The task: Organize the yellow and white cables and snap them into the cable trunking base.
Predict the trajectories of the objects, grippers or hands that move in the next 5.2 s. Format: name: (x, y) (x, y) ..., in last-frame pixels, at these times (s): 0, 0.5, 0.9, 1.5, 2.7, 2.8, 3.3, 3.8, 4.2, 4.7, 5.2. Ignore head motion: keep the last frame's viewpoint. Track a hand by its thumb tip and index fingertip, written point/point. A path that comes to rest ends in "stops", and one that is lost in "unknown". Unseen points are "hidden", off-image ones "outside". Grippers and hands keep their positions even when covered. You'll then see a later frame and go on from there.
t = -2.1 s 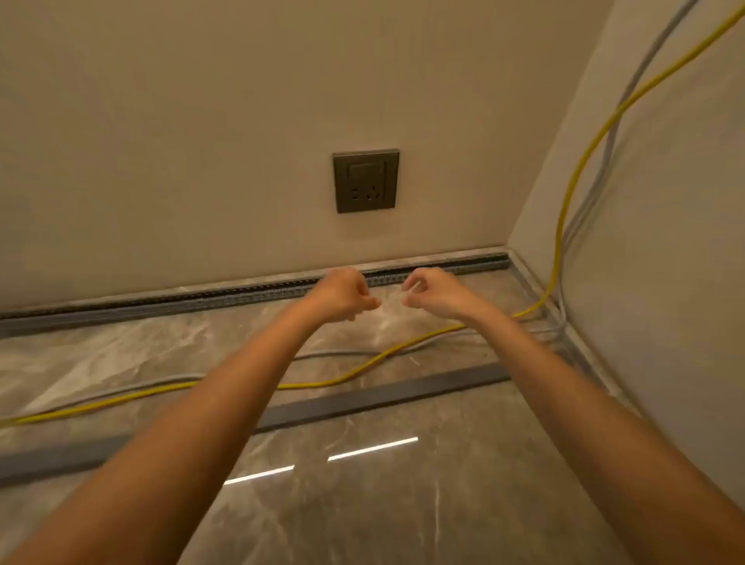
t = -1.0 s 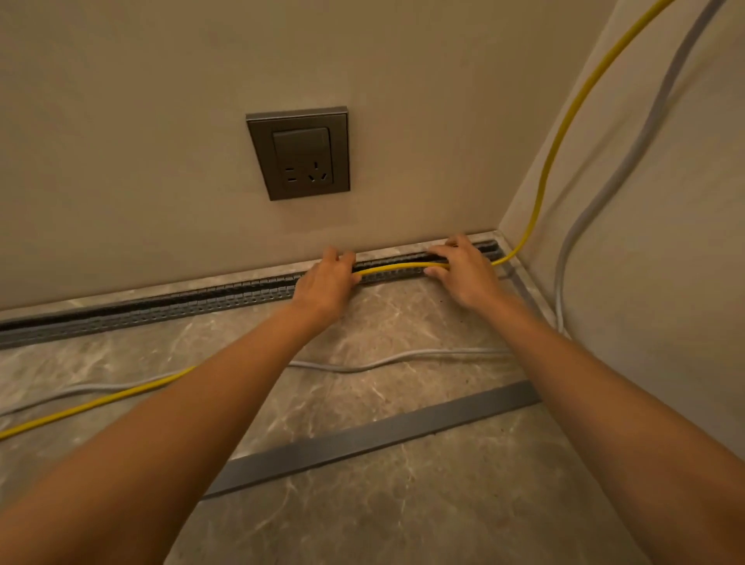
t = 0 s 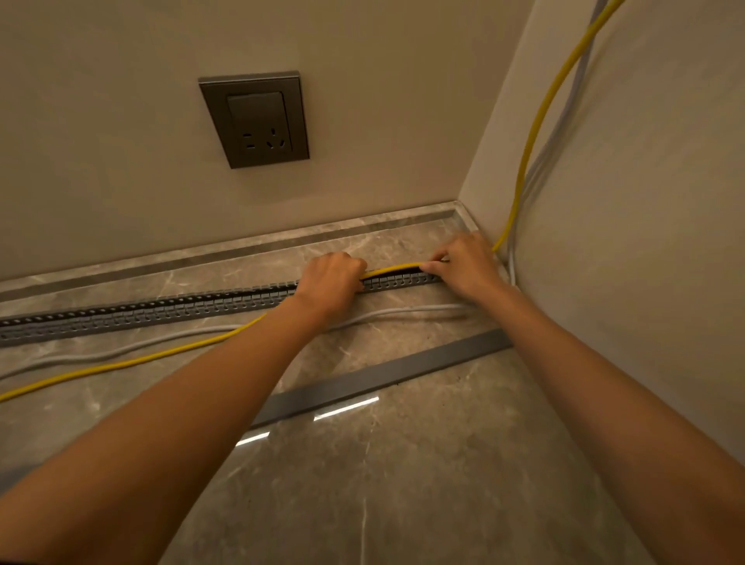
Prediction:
yellow cable: (390, 269) (410, 266) (397, 273) (405, 279) (302, 293) (302, 291) (312, 289) (312, 288) (356, 288) (324, 289) (317, 287)
white cable: (384, 311) (384, 311) (384, 311) (384, 311) (426, 276) (426, 276) (428, 278) (412, 276) (378, 281) (327, 309) (327, 309)
grey slotted cable trunking base: (244, 301) (255, 296) (245, 298) (246, 304) (247, 305) (247, 304) (246, 306) (243, 307) (219, 313) (171, 323) (164, 321)
left hand: (355, 275)/(347, 273) (369, 270)/(379, 258) (369, 275)/(373, 265) (400, 314)/(383, 274) (382, 275)/(387, 260) (381, 275)/(383, 264) (378, 289)/(385, 274) (374, 284)/(380, 269) (342, 281)/(338, 263) (308, 302)/(302, 277) (290, 286)/(289, 285)
right hand: (421, 261)/(428, 262) (458, 264)/(441, 257) (465, 263)/(444, 248) (429, 286)/(434, 246) (459, 269)/(441, 262) (474, 268)/(453, 260) (486, 266)/(462, 257) (483, 264)/(453, 245) (403, 279)/(392, 258) (350, 283)/(340, 270) (345, 278)/(340, 273)

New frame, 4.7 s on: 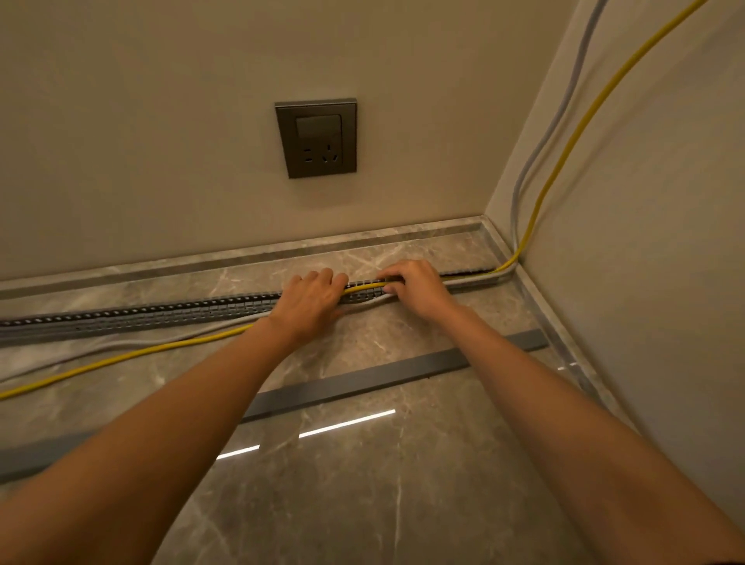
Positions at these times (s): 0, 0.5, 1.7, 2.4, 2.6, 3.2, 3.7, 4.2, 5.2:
yellow cable: (364, 287) (359, 285) (266, 304) (274, 297) (287, 293) (289, 295) (293, 294) stops
white cable: (367, 304) (367, 304) (373, 283) (381, 278) (397, 278) (325, 293) (442, 277) (427, 279) (399, 278)
grey slotted cable trunking base: (233, 309) (227, 308) (222, 311) (216, 307) (218, 306) (224, 308) (234, 304) (234, 304) (221, 304)
left hand: (348, 299)/(343, 277) (333, 284)/(331, 284) (338, 286)/(340, 281) (349, 278)/(341, 269) (373, 279)/(375, 271) (396, 279)/(399, 270) (410, 279)/(406, 270) (402, 281)/(397, 276) (364, 274)/(371, 262)
right hand: (386, 284)/(376, 273) (381, 279)/(376, 275) (405, 279)/(395, 272) (419, 284)/(411, 273) (423, 284)/(412, 273) (431, 276)/(424, 263) (496, 267)/(478, 244) (490, 263)/(474, 236) (426, 265)/(415, 258)

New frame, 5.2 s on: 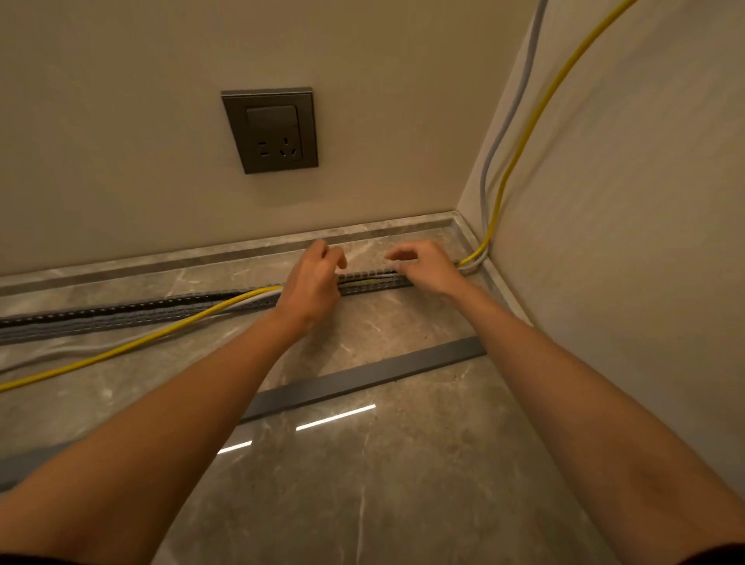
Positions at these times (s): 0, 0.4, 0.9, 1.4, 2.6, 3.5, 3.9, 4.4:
yellow cable: (258, 292) (262, 292) (254, 288) (158, 312) (189, 298) (148, 297) (160, 298) (155, 297)
white cable: (367, 277) (263, 298) (261, 292) (262, 291) (213, 295) (167, 298) (179, 299) (174, 297)
grey slotted cable trunking base: (175, 309) (126, 317) (115, 315) (108, 316) (77, 318) (149, 309) (166, 308) (161, 307)
left hand: (330, 274)/(338, 262) (234, 298)/(234, 283) (218, 303)/(232, 290) (218, 327)/(222, 311) (184, 303)/(172, 288) (115, 291)/(127, 292) (127, 289)/(138, 285) (132, 290)/(135, 281)
right hand: (395, 263)/(385, 256) (288, 292)/(281, 280) (284, 290)/(284, 287) (282, 292)/(278, 293) (241, 291)/(231, 289) (190, 296)/(194, 294) (202, 292)/(202, 295) (190, 296)/(193, 295)

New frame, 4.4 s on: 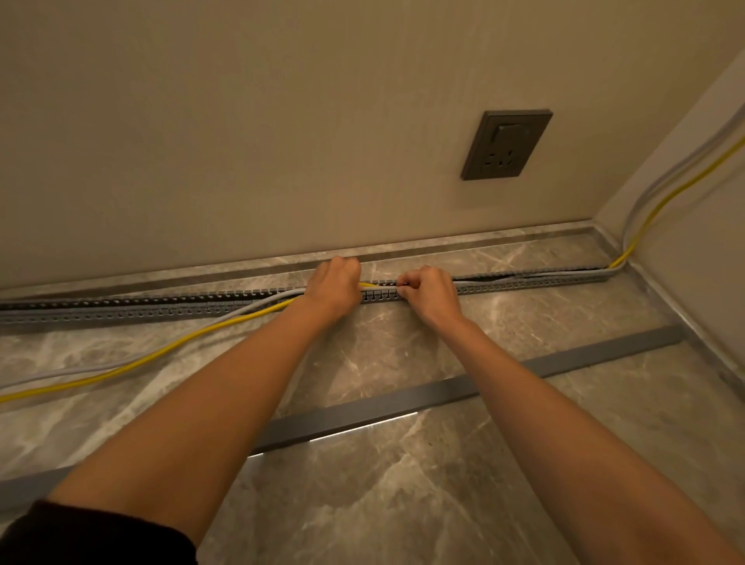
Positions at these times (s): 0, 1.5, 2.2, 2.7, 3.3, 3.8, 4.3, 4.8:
yellow cable: (368, 285) (256, 303) (289, 292) (273, 292) (288, 301) (180, 317) (191, 312) (190, 314)
white cable: (384, 287) (226, 321) (155, 352) (293, 293) (292, 293) (304, 297) (312, 302) (315, 302)
grey slotted cable trunking base: (372, 295) (351, 297) (297, 303) (300, 303) (294, 308) (299, 310) (310, 310) (314, 310)
left hand: (354, 278)/(347, 271) (326, 299)/(330, 289) (267, 301)/(248, 302) (271, 309)/(255, 303) (259, 294)/(260, 299) (239, 322)/(252, 314) (286, 298)/(285, 293) (293, 301)/(290, 290)
right hand: (402, 286)/(397, 285) (358, 304)/(348, 277) (321, 294)/(319, 287) (316, 288)/(319, 291) (318, 294)/(322, 297) (345, 292)/(328, 294) (337, 307)/(330, 301) (328, 312)/(323, 297)

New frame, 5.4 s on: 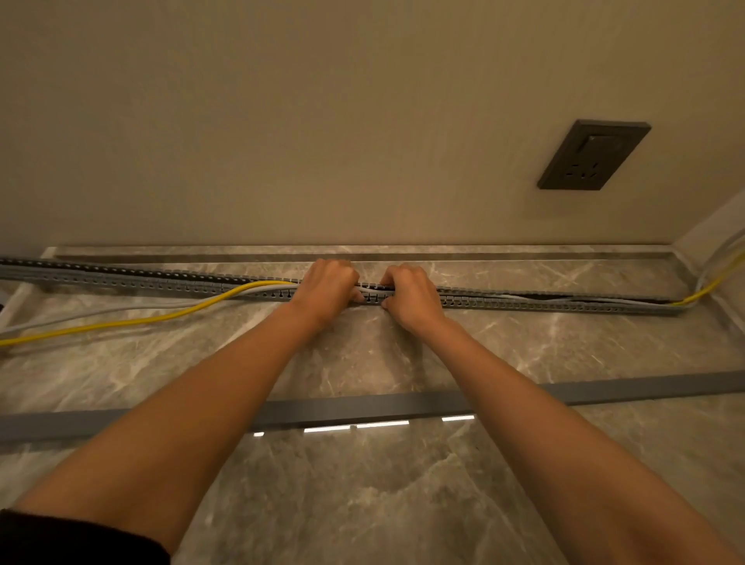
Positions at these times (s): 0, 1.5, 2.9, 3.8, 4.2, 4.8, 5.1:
yellow cable: (263, 283) (258, 270) (148, 277) (121, 273) (145, 275) (98, 274) (113, 271)
white cable: (372, 290) (255, 284) (261, 283) (238, 284) (178, 280) (111, 281) (116, 281)
grey slotted cable trunking base: (372, 298) (275, 295) (279, 293) (322, 297) (297, 297) (220, 297) (226, 302)
left hand: (359, 287)/(349, 281) (217, 260)/(232, 261) (219, 276)/(223, 278) (196, 280)/(224, 279) (125, 277)/(114, 251) (88, 287)/(28, 298) (94, 263)/(66, 272)
right hand: (390, 296)/(384, 284) (294, 287)/(295, 286) (286, 300)/(296, 287) (263, 297)/(268, 287) (223, 295)/(220, 277) (143, 288)/(154, 284) (151, 287)/(163, 289)

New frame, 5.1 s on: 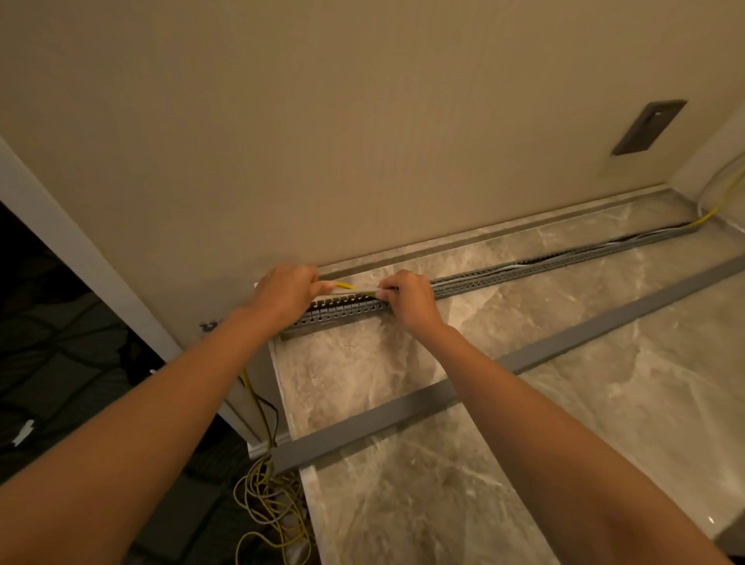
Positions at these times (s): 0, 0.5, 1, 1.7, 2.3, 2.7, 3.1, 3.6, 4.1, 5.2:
yellow cable: (343, 285) (352, 304) (362, 302) (278, 329) (285, 328) (264, 341) (251, 341) (239, 322) (237, 314) (253, 318)
white cable: (349, 294) (365, 298) (367, 299) (370, 300) (393, 300) (369, 299) (360, 300) (244, 331) (242, 322) (258, 326)
grey slotted cable trunking base: (477, 280) (479, 282) (484, 280) (487, 281) (478, 289) (456, 293) (447, 293) (441, 295) (442, 293) (454, 296)
left hand: (335, 281)/(313, 295) (324, 331)/(326, 323) (346, 294)/(334, 300) (350, 296)/(348, 300) (221, 316)/(222, 320) (251, 382)/(240, 354) (230, 364)/(225, 377) (201, 337)/(206, 332) (212, 320)/(216, 321) (222, 325)/(214, 327)
right hand: (379, 291)/(376, 293) (380, 296)/(382, 298) (385, 292)/(390, 298) (389, 302)/(381, 301) (320, 320)/(304, 292) (283, 332)/(264, 305) (275, 330)/(266, 318) (273, 321)/(266, 318) (281, 314)/(274, 309) (294, 318)/(285, 312)

